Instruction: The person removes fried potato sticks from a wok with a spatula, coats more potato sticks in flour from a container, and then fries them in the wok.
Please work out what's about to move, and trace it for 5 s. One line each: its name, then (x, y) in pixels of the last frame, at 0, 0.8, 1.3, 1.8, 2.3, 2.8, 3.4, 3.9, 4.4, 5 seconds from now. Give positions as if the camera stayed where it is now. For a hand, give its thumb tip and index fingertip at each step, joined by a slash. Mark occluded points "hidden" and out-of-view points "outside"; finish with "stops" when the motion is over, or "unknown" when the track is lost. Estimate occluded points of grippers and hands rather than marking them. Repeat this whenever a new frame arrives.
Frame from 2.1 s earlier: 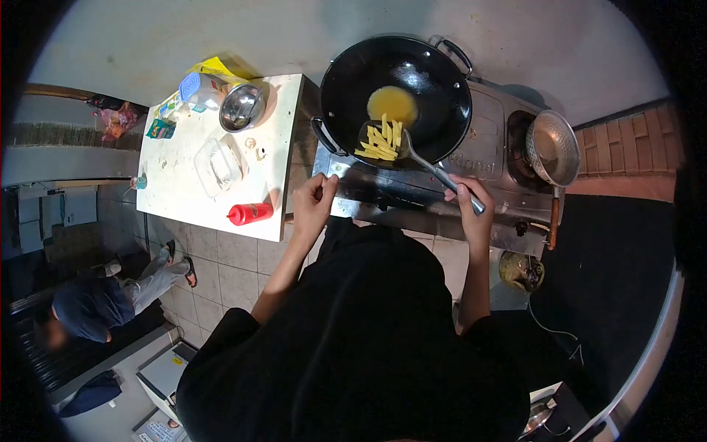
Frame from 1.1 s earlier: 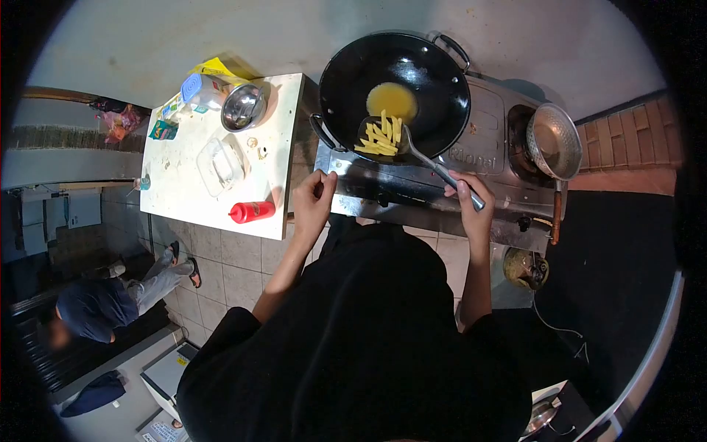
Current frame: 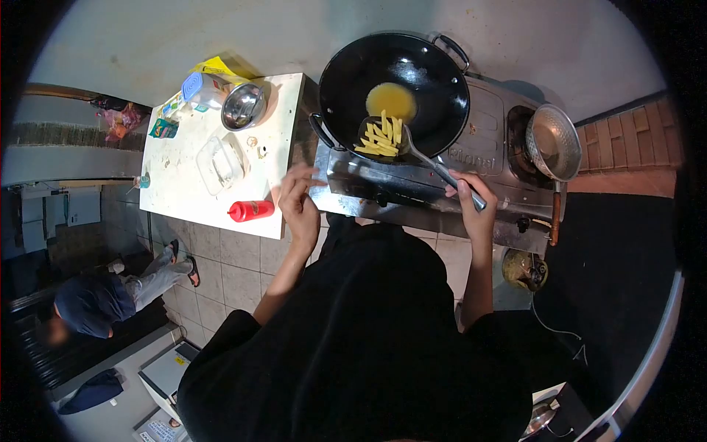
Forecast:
left hand: (305, 192)/(315, 184) (312, 205)/(317, 211) (310, 205)/(318, 210) (339, 162)/(352, 138) (366, 129)/(378, 106) (365, 130)/(380, 108) (334, 162)/(338, 151) (333, 182)/(334, 182) (331, 184)/(332, 185) unknown

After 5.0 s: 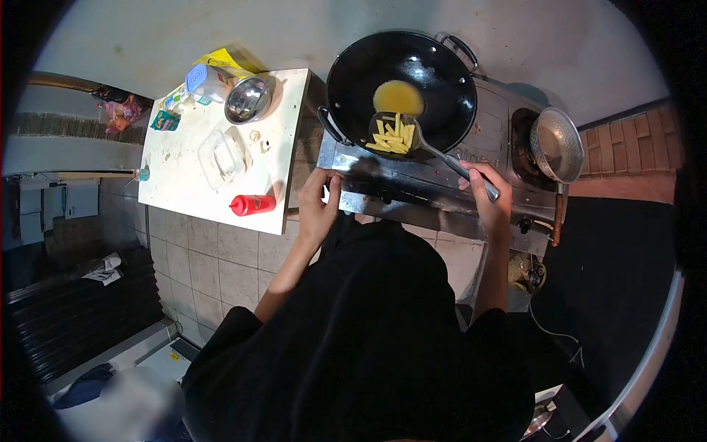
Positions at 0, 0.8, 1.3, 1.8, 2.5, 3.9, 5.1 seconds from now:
metal slotted spatula: (434, 152) (435, 153) (447, 152) (447, 150) (440, 140) (443, 108) (512, 418)
bunch of golden fried potato sticks: (392, 136) (383, 135) (392, 133) (397, 132) (386, 137) (400, 122) (509, 355)
right hand: (471, 172)/(463, 164) (460, 181)/(458, 170) (457, 185)/(460, 168) (457, 189)/(460, 165) (468, 158)/(464, 151) (498, 91)/(483, 101) outside/(516, 434)

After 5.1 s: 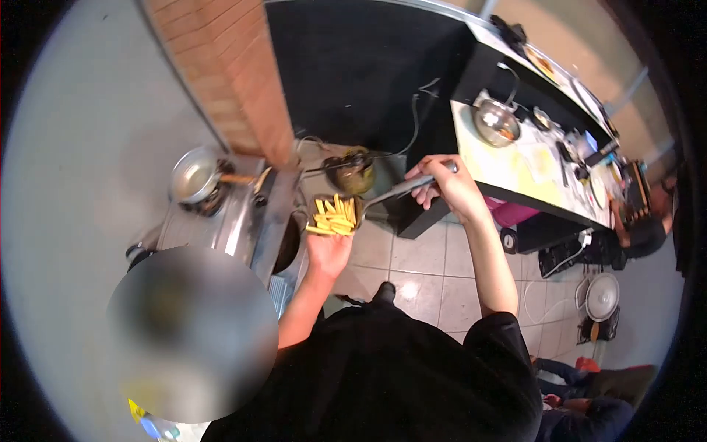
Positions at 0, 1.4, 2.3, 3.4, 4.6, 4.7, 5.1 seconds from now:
metal slotted spatula: (379, 199) (568, 79) (567, 65) (420, 81) (145, 374) (150, 390) (166, 405)
bunch of golden fried potato sticks: (334, 217) (549, 72) (541, 68) (541, 68) hidden hidden hidden
right hand: (426, 163)/(412, 176) (590, 80)/(583, 81) (579, 71)/(574, 69) (470, 51)/(456, 62) (139, 361)/(143, 363) (144, 380)/(148, 381) (165, 405)/(166, 404)

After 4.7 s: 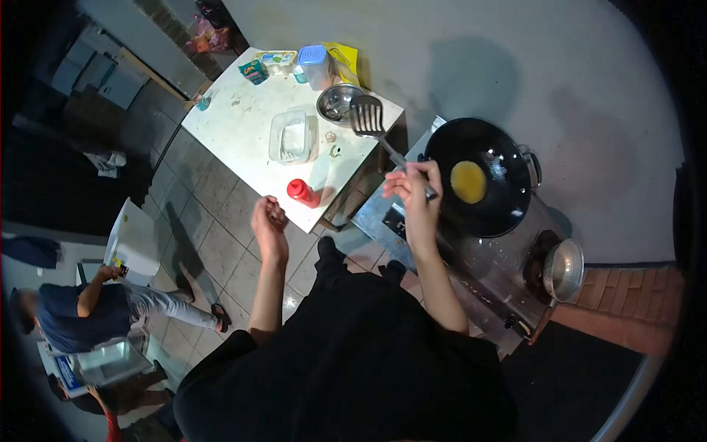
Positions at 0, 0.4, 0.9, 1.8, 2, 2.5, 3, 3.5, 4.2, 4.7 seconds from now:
metal slotted spatula: (389, 149) (330, 97) (323, 99) hidden hidden hidden (344, 106) stops
clear plastic flour container: (294, 136) (294, 136) (292, 134) (272, 99) (286, 99) (328, 113) (378, 134) (385, 137) (397, 125) (393, 131)
flour-coated potato stick: hidden hidden hidden hidden hidden hidden (440, 157) (472, 182) stops
left hand: (262, 198)/(274, 201) (263, 148)/(256, 153) (280, 151)/(284, 148) (258, 134)/(255, 115) (268, 139)/(264, 113) (306, 158)/(300, 124) (351, 172)/(346, 143) (357, 178)/(351, 147) (367, 180)/(358, 135) (366, 175)/(358, 138)
right hand: (413, 168)/(408, 168) (348, 112)/(348, 112) (343, 114)/(345, 112) (275, 108)/(271, 98) (278, 114)/(271, 105) (308, 131)/(310, 125) (451, 160)/(457, 157) (492, 175)/(496, 175) (384, 157)/(380, 145) (437, 146)/(440, 141)

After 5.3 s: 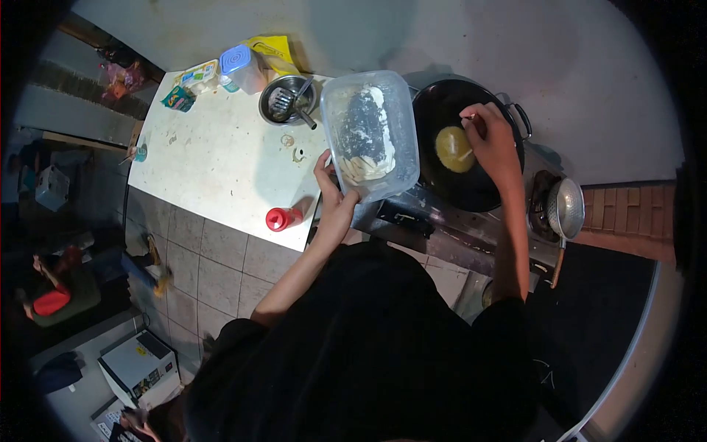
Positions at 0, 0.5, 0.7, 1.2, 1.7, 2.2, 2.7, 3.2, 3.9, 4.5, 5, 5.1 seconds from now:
clear plastic flour container: (370, 134) (377, 131) (374, 134) (360, 135) (355, 136) (361, 132) (354, 131) (353, 131) (356, 138) (357, 147) (342, 149) (342, 149)
flour-coated potato stick: hidden hidden hidden (440, 142) (460, 143) (460, 143) (460, 143) (460, 143) (460, 143) hidden hidden hidden
flour-coated potato stick: hidden hidden hidden hidden hidden hidden hidden hidden (346, 176) (450, 148) stops
left hand: (355, 194)/(327, 150) (359, 197)/(331, 147) (355, 198)/(328, 149) (343, 195)/(317, 153) (340, 196)/(312, 154) (344, 198)/(315, 149) (339, 196)/(310, 149) (340, 197)/(310, 150) (342, 202)/(314, 157) (342, 207)/(315, 164) (334, 212)/(299, 170) (334, 212)/(298, 171)
right hand: (465, 125)/(463, 118) (368, 169)/(348, 155) (360, 167)/(349, 158) (453, 143)/(453, 135) (483, 127)/(482, 122) (360, 167)/(338, 156) (355, 169)/(346, 163) (356, 166)/(344, 158) (356, 174)/(353, 168) (455, 136)/(454, 134) (391, 173)/(378, 163) (364, 190)/(346, 178)

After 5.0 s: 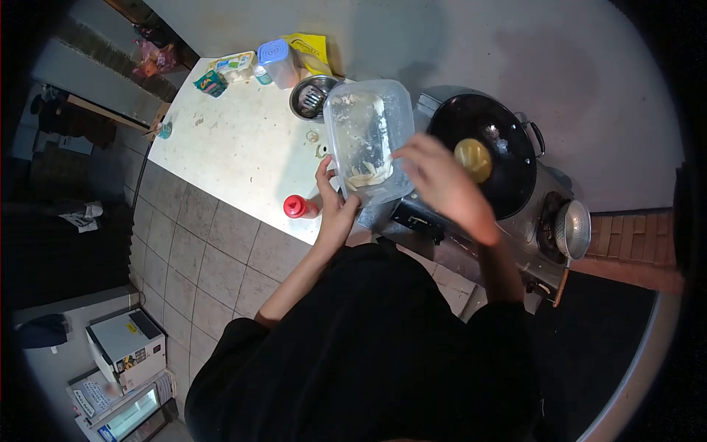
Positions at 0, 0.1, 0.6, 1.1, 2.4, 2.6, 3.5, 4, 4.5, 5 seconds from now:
clear plastic flour container: (370, 140) (370, 140) (353, 143) (351, 149) (378, 151) (382, 147) (380, 143) (392, 139) (389, 138) (384, 135)
flour-coated potato stick: hidden hidden hidden (339, 188) (501, 161) (501, 161) (491, 159) (487, 161) hidden hidden
left hand: (356, 199)/(327, 155) (356, 199)/(326, 155) (344, 210)/(312, 165) (341, 213)/(311, 172) (364, 210)/(337, 168) (365, 206)/(340, 163) (362, 202)/(337, 159) (375, 204)/(348, 152) (371, 200)/(344, 150) (366, 195)/(340, 147)
right hand: (414, 163)/(403, 153) (387, 178)/(371, 165) (360, 186)/(342, 172) (349, 192)/(331, 172) (533, 138)/(529, 130) (513, 154)/(507, 150) (498, 146)/(493, 146) (412, 182)/(395, 156) (401, 178)/(391, 160) (393, 174)/(384, 160)

